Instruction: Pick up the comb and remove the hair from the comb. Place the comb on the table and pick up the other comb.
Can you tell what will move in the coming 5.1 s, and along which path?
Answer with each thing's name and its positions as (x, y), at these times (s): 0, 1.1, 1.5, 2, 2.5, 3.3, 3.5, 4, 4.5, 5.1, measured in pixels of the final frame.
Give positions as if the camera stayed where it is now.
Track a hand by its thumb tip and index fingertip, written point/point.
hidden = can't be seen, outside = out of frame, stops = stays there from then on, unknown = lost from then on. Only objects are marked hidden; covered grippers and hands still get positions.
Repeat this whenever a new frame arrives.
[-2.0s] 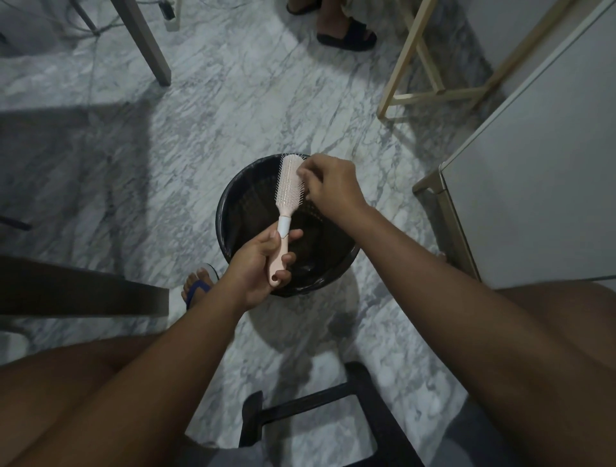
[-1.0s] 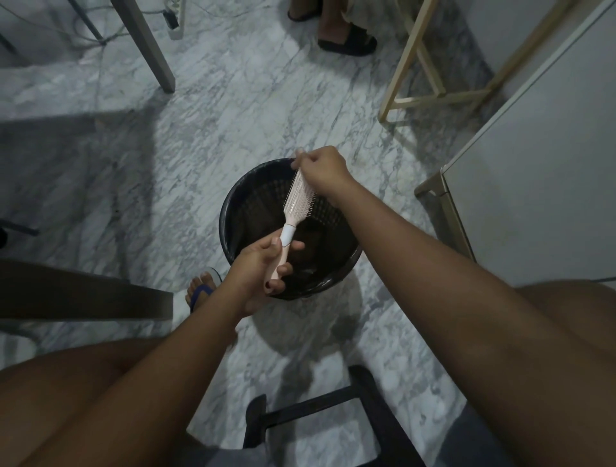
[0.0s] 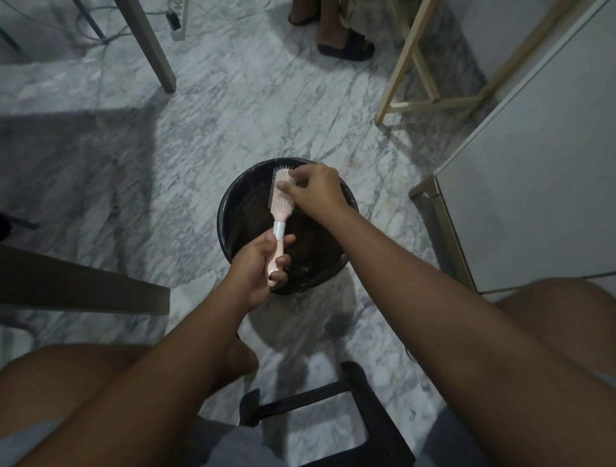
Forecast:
pink hairbrush: (280, 221) (285, 229) (282, 232) (282, 230) (266, 223) (301, 189) (382, 60) hidden hidden hidden
left hand: (276, 240)/(286, 230) (277, 250)/(290, 237) (273, 253)/(287, 241) (272, 251)/(286, 237) (264, 233)/(281, 234) (300, 200)/(303, 209) (373, 85)/(365, 111) unknown
right hand: (280, 183)/(291, 175) (301, 164)/(303, 182) (326, 180)/(318, 186) (301, 179)/(300, 189) (304, 225)/(309, 212) (330, 194)/(346, 157) (403, 93)/(436, 40) unknown

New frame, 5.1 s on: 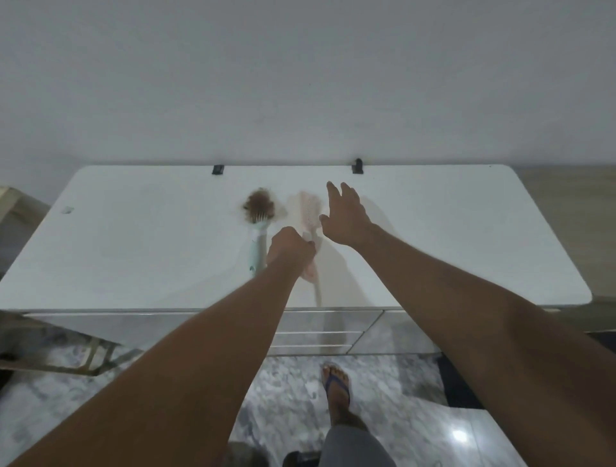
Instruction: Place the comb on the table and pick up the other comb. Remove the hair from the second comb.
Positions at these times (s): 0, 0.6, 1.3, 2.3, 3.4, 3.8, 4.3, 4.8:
pink hairbrush: (311, 234) (302, 262) (302, 262) hidden hidden hidden hidden hidden
mint green hairbrush: (258, 233) (260, 233) (233, 235) outside outside outside outside outside
left hand: (310, 241)/(300, 248) (257, 225)/(242, 225) (238, 246)/(237, 246) outside outside outside outside outside
right hand: (324, 213)/(334, 182) (286, 221)/(292, 190) (262, 231)/(264, 198) outside outside outside outside outside

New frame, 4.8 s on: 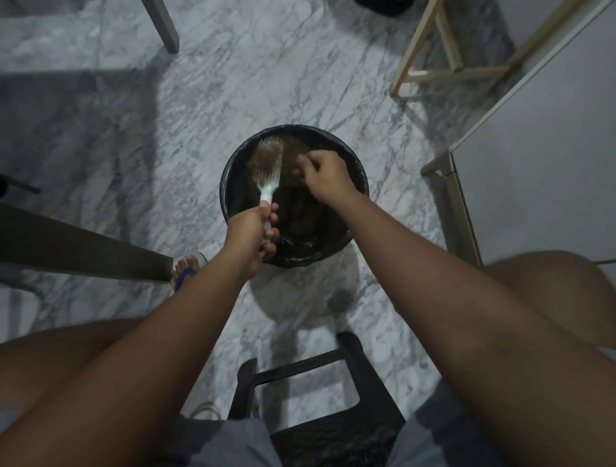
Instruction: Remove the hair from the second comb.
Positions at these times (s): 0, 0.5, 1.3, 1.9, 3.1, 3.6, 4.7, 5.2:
mint green hairbrush: (267, 195) (249, 208) (275, 191) (265, 192) (270, 196) (280, 200) (270, 191) (259, 200)
left hand: (268, 206)/(279, 208) (257, 220)/(263, 220) (274, 205)/(288, 203) (263, 206)/(276, 203) (266, 214)/(280, 207) (274, 217)/(288, 213) (266, 206)/(282, 201) (259, 210)/(271, 207)
right hand: (299, 160)/(300, 162) (387, 97)/(367, 109) (311, 144)/(307, 153) (330, 171)/(331, 178) (319, 163)/(329, 150) (310, 132)/(309, 138) (311, 138)/(303, 147) (345, 80)/(334, 89)

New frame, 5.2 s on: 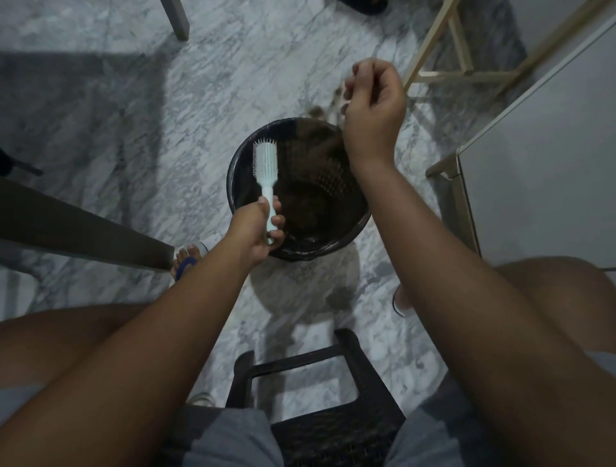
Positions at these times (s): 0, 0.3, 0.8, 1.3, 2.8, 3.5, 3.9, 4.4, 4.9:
mint green hairbrush: (268, 191) (275, 183) (291, 191) (288, 193) (278, 186) (290, 187) (289, 189) (289, 187) (279, 186)
left hand: (268, 201)/(280, 199) (271, 197)/(285, 195) (285, 205)/(298, 204) (286, 207)/(300, 205) (280, 197)/(288, 202) (289, 202)/(301, 207) (288, 207)/(298, 205) (286, 207)/(301, 202) (281, 205)/(293, 198)
right hand: (365, 73)/(353, 81) (333, 168)/(336, 174) (289, 152)/(297, 149) (311, 177)/(326, 133) (310, 161)/(317, 186) (333, 139)/(330, 137) (275, 172)/(300, 140) (316, 130)/(317, 145) (301, 151)/(298, 154)

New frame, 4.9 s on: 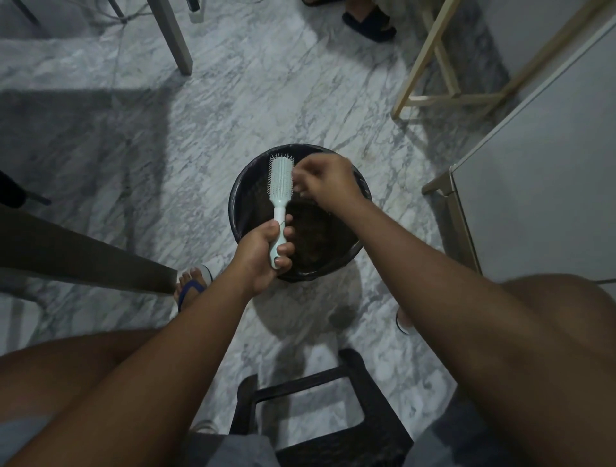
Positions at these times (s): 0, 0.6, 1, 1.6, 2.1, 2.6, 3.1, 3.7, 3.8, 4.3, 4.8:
mint green hairbrush: (279, 210) (283, 210) (293, 214) (291, 217) (293, 215) (286, 205) (284, 207) (294, 211) (295, 212) (284, 205) (287, 209)
left hand: (281, 228)/(293, 220) (282, 231)/(296, 223) (289, 238)/(305, 230) (286, 237)/(301, 231) (288, 229)/(302, 228) (282, 225)/(298, 219) (281, 227)/(297, 218) (289, 230)/(304, 225) (289, 231)/(305, 226) (280, 227)/(295, 218) (284, 229)/(298, 222)
right hand: (299, 176)/(296, 179) (313, 164)/(308, 166) (320, 145)/(317, 157) (314, 141)/(317, 153) (298, 178)/(307, 182) (304, 180)/(303, 169) (309, 162)/(305, 174) (289, 153)/(306, 152) (295, 146)/(306, 158) (302, 187)/(304, 168) (292, 196)/(301, 166)

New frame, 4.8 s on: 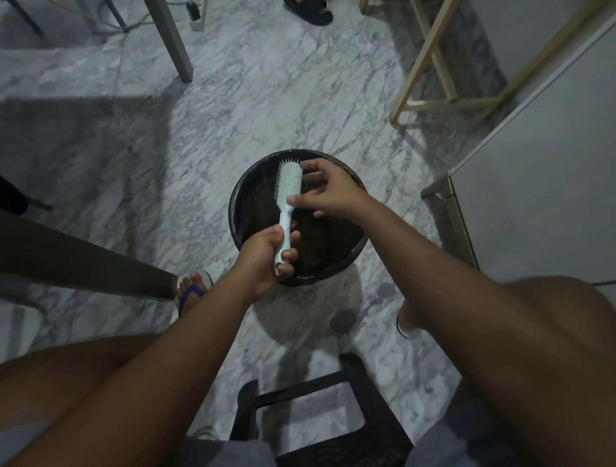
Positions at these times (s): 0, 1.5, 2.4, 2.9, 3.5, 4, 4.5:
right hand: (291, 201)/(300, 171) (312, 174)/(311, 176) (309, 155)/(317, 170) (290, 185)/(300, 179) (292, 149)/(305, 147) (294, 185)/(299, 181) (303, 198)/(299, 160)

